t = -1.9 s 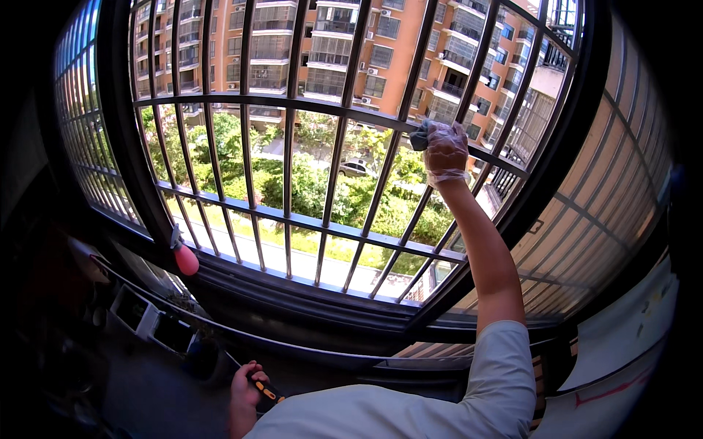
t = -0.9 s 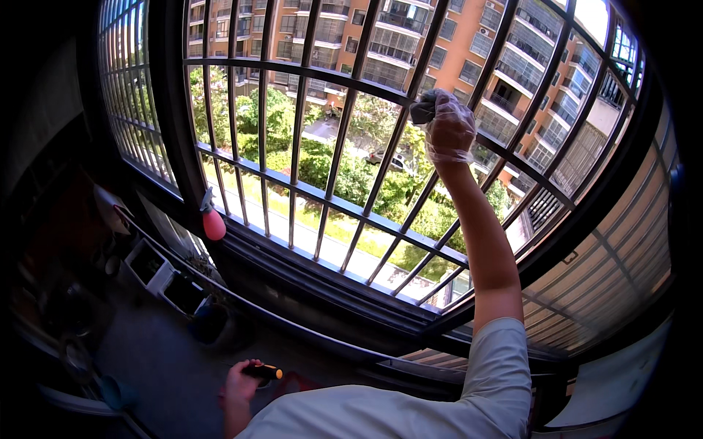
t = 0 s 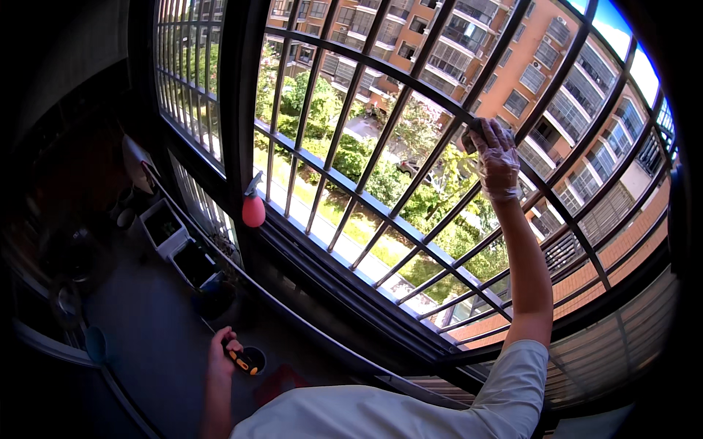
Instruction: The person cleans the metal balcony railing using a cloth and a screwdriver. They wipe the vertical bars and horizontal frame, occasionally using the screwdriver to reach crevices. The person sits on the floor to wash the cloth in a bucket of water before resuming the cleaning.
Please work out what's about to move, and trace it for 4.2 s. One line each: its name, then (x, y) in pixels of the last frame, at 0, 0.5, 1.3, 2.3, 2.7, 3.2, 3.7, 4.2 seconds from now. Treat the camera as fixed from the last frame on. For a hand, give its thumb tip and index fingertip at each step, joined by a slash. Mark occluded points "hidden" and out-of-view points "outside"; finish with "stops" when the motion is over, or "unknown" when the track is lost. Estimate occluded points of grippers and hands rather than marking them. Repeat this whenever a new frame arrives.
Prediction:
gray-green cleaning cloth: (475, 136) (475, 128) (370, 64) (382, 60) (472, 110) (338, 98) (345, 130) (302, 117)
black and yellow screwdriver: (232, 352) (212, 103) (224, 87) (224, 91) (226, 88) stops
left hand: (225, 327)/(227, 329) (234, 95)/(217, 103) (236, 81)/(226, 88) (236, 79)/(226, 84) stops
right hand: (481, 148)/(471, 129) (470, 138)/(472, 128) (365, 67)/(362, 69) (387, 77)/(382, 70) (469, 139)/(465, 123) (333, 117)/(322, 109) (333, 138)/(339, 134) (298, 115)/(305, 118)

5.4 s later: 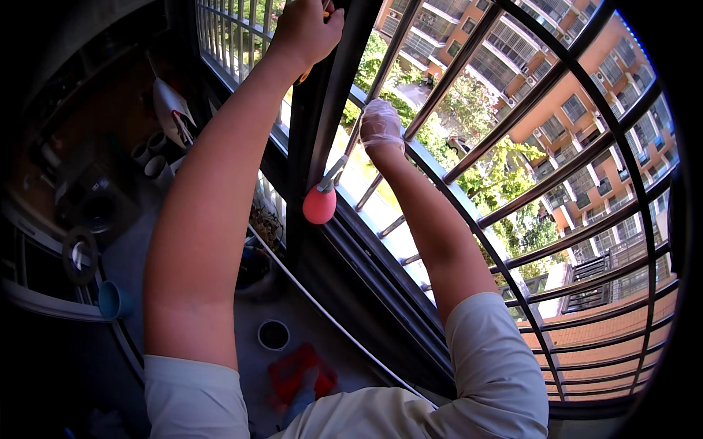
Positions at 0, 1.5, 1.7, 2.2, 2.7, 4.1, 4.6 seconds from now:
gray-green cleaning cloth: hidden (445, 162) (471, 168) (467, 208) (426, 276) hidden (539, 324)
black and yellow screwdriver: (324, 15) (293, 19) (264, 32) (288, 25) (409, 335) (393, 407) (379, 408)
left hand: (339, 9)/(322, 10) (317, 9)/(300, 15) (288, 11)/(274, 19) (320, 8)/(300, 17) (434, 339)/(427, 318) (409, 406)/(407, 404) (397, 403)/(394, 402)
right hand: (372, 111)/(374, 109) (430, 178)/(434, 170) (454, 175)/(457, 172) (443, 197)/(448, 187) (440, 265)/(443, 250) (531, 326)/(536, 317) (531, 333)/(540, 321)

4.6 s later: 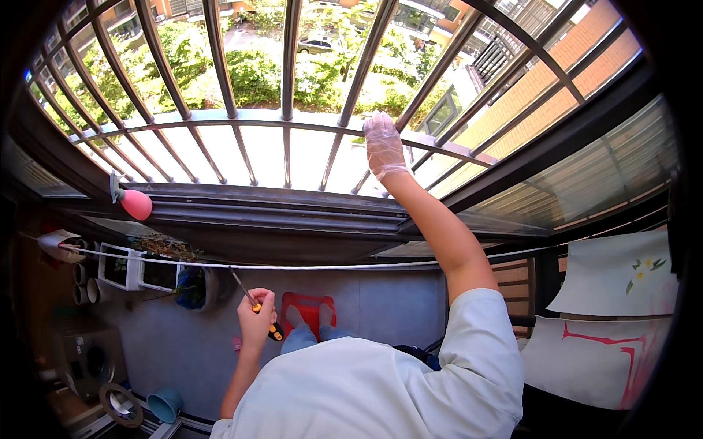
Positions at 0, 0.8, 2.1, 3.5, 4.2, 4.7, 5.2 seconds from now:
gray-green cleaning cloth: (370, 123) (424, 136) (364, 121) hidden hidden hidden (180, 129)
black and yellow screwdriver: (257, 308) (249, 304) hidden (220, 324) (238, 343) (264, 386) (266, 387)
right hand: (371, 137)/(369, 119) (421, 146)/(420, 128) (365, 132)/(362, 122) (257, 120)/(254, 105) (219, 117)/(213, 108) (213, 124)/(211, 118) (186, 136)/(179, 128)

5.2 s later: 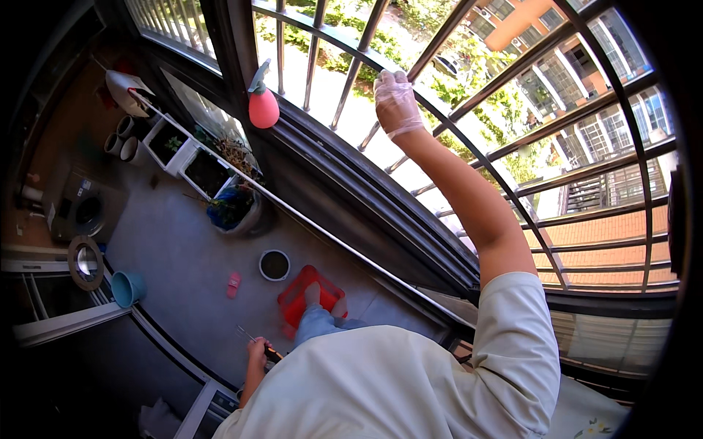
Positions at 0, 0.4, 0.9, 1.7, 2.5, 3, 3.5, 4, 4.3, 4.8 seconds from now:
gray-green cleaning cloth: (382, 80) (516, 250) (454, 279) (430, 297) (420, 291) (407, 280) (487, 293) (485, 305) (487, 308) (495, 309)
black and yellow screwdriver: (261, 347) (297, 271) (419, 277) (409, 298) (421, 300) (442, 307) (501, 354) (510, 354) (505, 363) (508, 360)
left hand: (264, 337)/(262, 335) (307, 260)/(309, 254) (438, 284)/(436, 270) (417, 303)/(415, 289) (427, 304)/(429, 292) (407, 282)/(412, 273) (486, 301)/(502, 278) (485, 309)/(500, 280) (486, 310)/(498, 278) (492, 310)/(503, 279)
right hand: (385, 92)/(383, 78) (513, 249)/(514, 221) (469, 278)/(460, 264) (434, 297)/(431, 289) (404, 313)/(422, 292) (429, 313)/(433, 312) (487, 351)/(490, 351) (498, 350)/(500, 351) (494, 359)/(496, 361) (496, 355)/(497, 357)

